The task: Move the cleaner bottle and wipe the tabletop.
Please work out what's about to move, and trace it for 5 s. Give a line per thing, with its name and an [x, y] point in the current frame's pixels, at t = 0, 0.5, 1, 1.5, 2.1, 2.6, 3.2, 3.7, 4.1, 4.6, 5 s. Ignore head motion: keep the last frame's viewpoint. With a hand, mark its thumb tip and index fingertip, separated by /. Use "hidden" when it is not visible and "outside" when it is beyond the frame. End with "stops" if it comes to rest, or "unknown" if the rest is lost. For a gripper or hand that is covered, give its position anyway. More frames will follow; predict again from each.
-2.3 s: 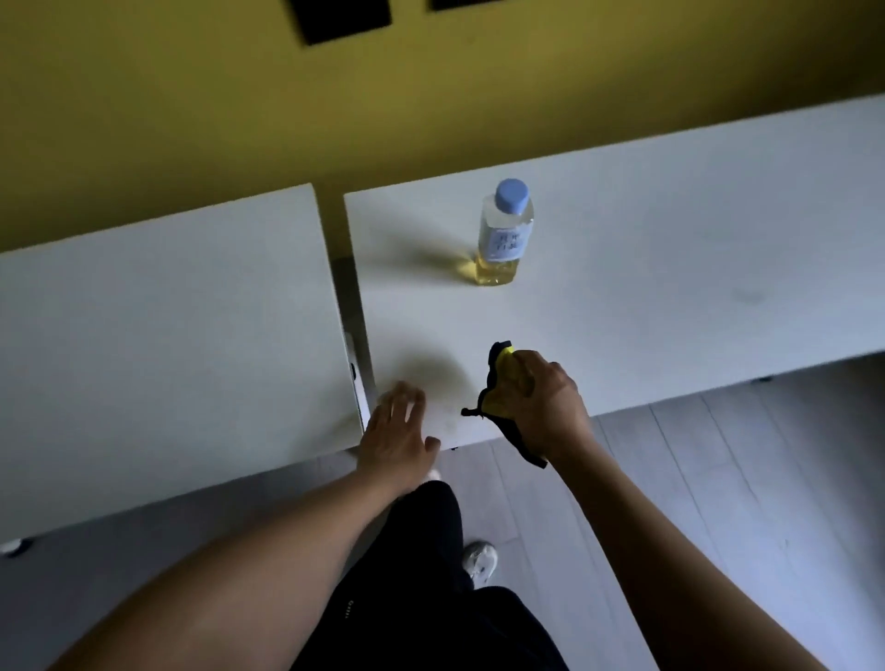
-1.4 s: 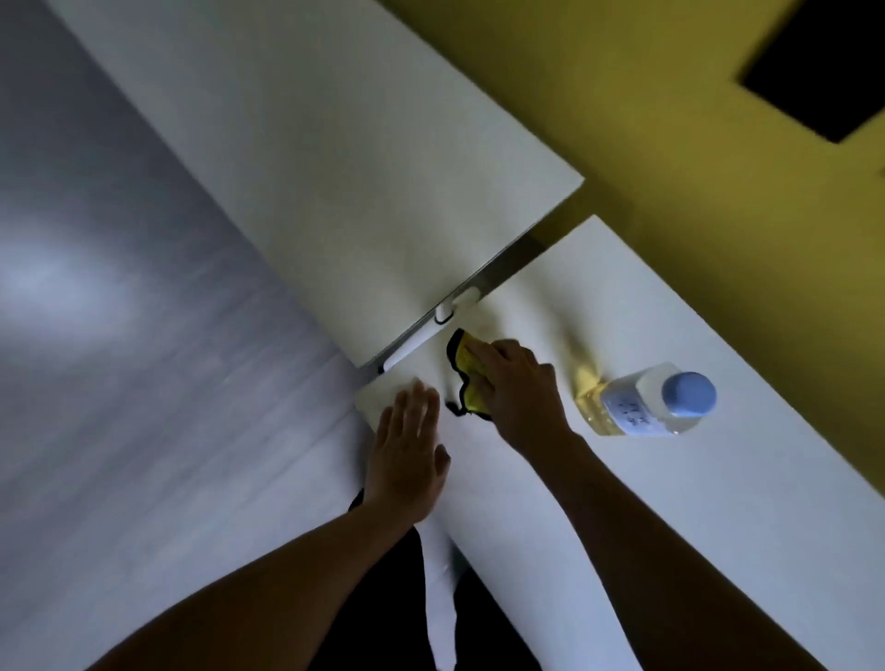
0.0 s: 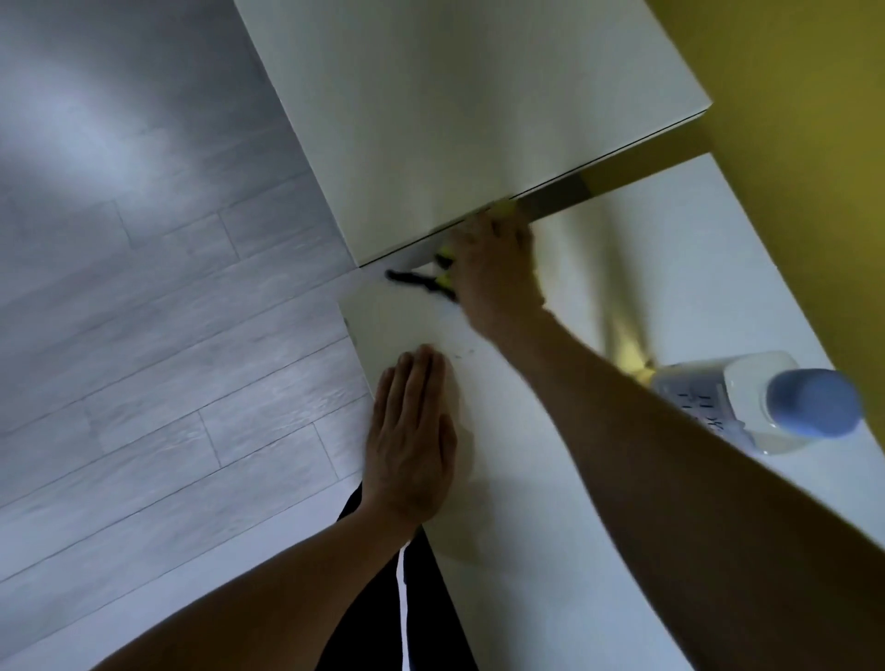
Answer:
yellow cloth with black trim: [484, 256] [532, 251] [557, 238] [621, 211] [626, 203] [627, 203] [723, 197] [721, 202] [780, 293] [753, 256] [808, 360]
left hand: [441, 409]/[430, 356] [442, 409]/[430, 354] [536, 352]/[551, 307] [543, 340]/[553, 293] [566, 321]/[570, 291] [597, 298]/[609, 256] [600, 294]/[617, 255] stops
right hand: [443, 275]/[454, 242] [502, 274]/[494, 219] [534, 237]/[517, 216] [606, 214]/[591, 197] [601, 211]/[594, 197] [609, 206]/[603, 194] [721, 170]/[727, 168] [715, 183]/[728, 169] [771, 276]/[781, 269] [747, 237]/[762, 224] [808, 331]/[818, 326]

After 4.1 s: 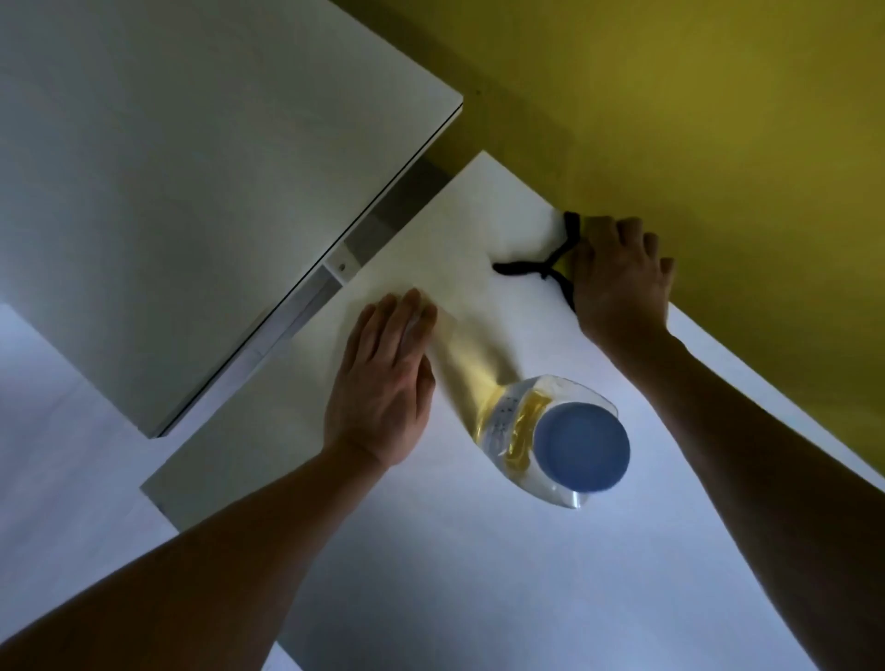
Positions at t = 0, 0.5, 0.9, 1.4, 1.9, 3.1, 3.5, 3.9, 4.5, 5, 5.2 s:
yellow cloth with black trim: [606, 263] [566, 234] [662, 318] [761, 401] [682, 337] [800, 433] outside [839, 467] outside outside outside
left hand: [421, 349]/[421, 301] [415, 348]/[418, 300] [418, 349]/[422, 301] [420, 472]/[422, 425] [685, 590]/[704, 523] [683, 574]/[715, 517] [684, 578]/[718, 521] [685, 577]/[712, 522] outside/[857, 645] outside/[855, 641] outside/[856, 642]
right hand: [587, 251]/[598, 236] [549, 220]/[561, 198] [647, 291]/[659, 278] [741, 376]/[755, 362] [669, 316]/[675, 300] [792, 411]/[789, 390] outside [828, 447]/[824, 425] outside outside outside

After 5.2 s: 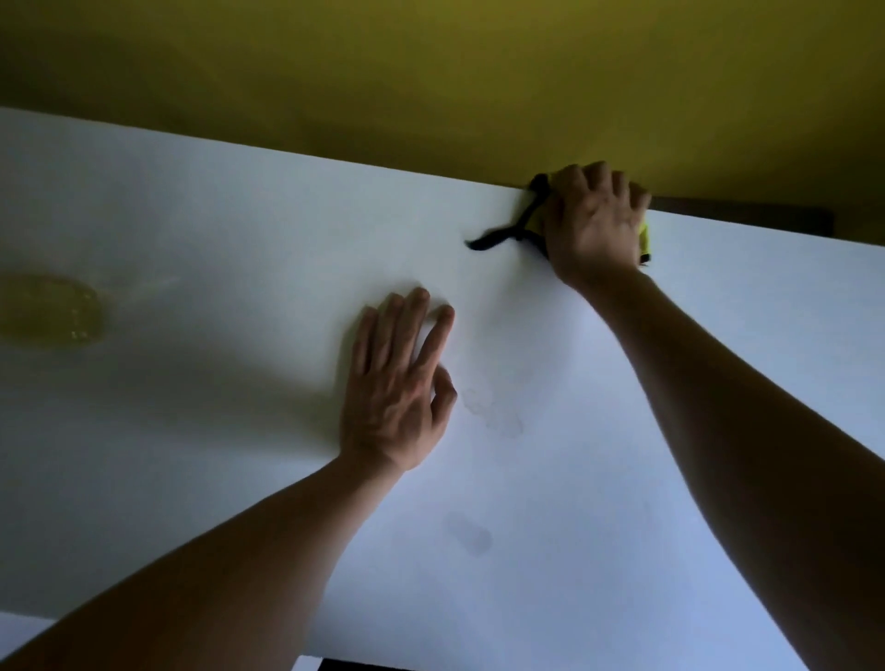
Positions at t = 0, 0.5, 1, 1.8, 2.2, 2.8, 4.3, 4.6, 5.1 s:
yellow cloth with black trim: [588, 221] [604, 221] [508, 207] [637, 220] [769, 248] [785, 250] [872, 267] outside outside
left hand: [431, 367]/[437, 304] [432, 365]/[436, 305] [430, 369]/[437, 305] [624, 362]/[616, 304] [617, 355]/[618, 302] [613, 358]/[617, 302] [615, 359]/[620, 304] [618, 358]/[615, 307] [832, 378]/[824, 317]
right hand: [556, 203]/[567, 188] [572, 215]/[586, 197] [479, 200]/[487, 185] [608, 205]/[611, 193] [744, 228]/[743, 220] [761, 238]/[756, 225] [854, 258]/[851, 241] outside outside

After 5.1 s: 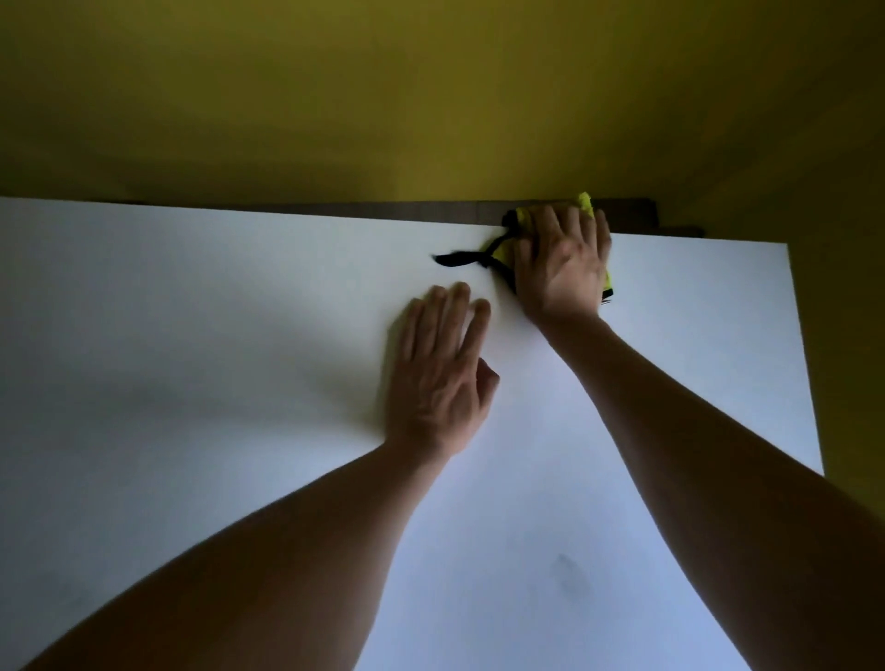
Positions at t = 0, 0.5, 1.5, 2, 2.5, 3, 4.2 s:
yellow cloth with black trim: [553, 252] [618, 253] [672, 249] [683, 254] [616, 246] [781, 280] [739, 404]
left hand: [478, 364]/[475, 304] [472, 352]/[477, 298] [475, 342]/[478, 295] [480, 346]/[477, 299] [612, 396]/[606, 335] [615, 396]/[607, 337] [629, 408]/[599, 348]
right hand: [531, 241]/[538, 233] [594, 238]/[598, 229] [645, 243]/[650, 235] [661, 242]/[662, 230] [588, 243]/[587, 229] [758, 296]/[755, 265] [698, 431]/[712, 379]

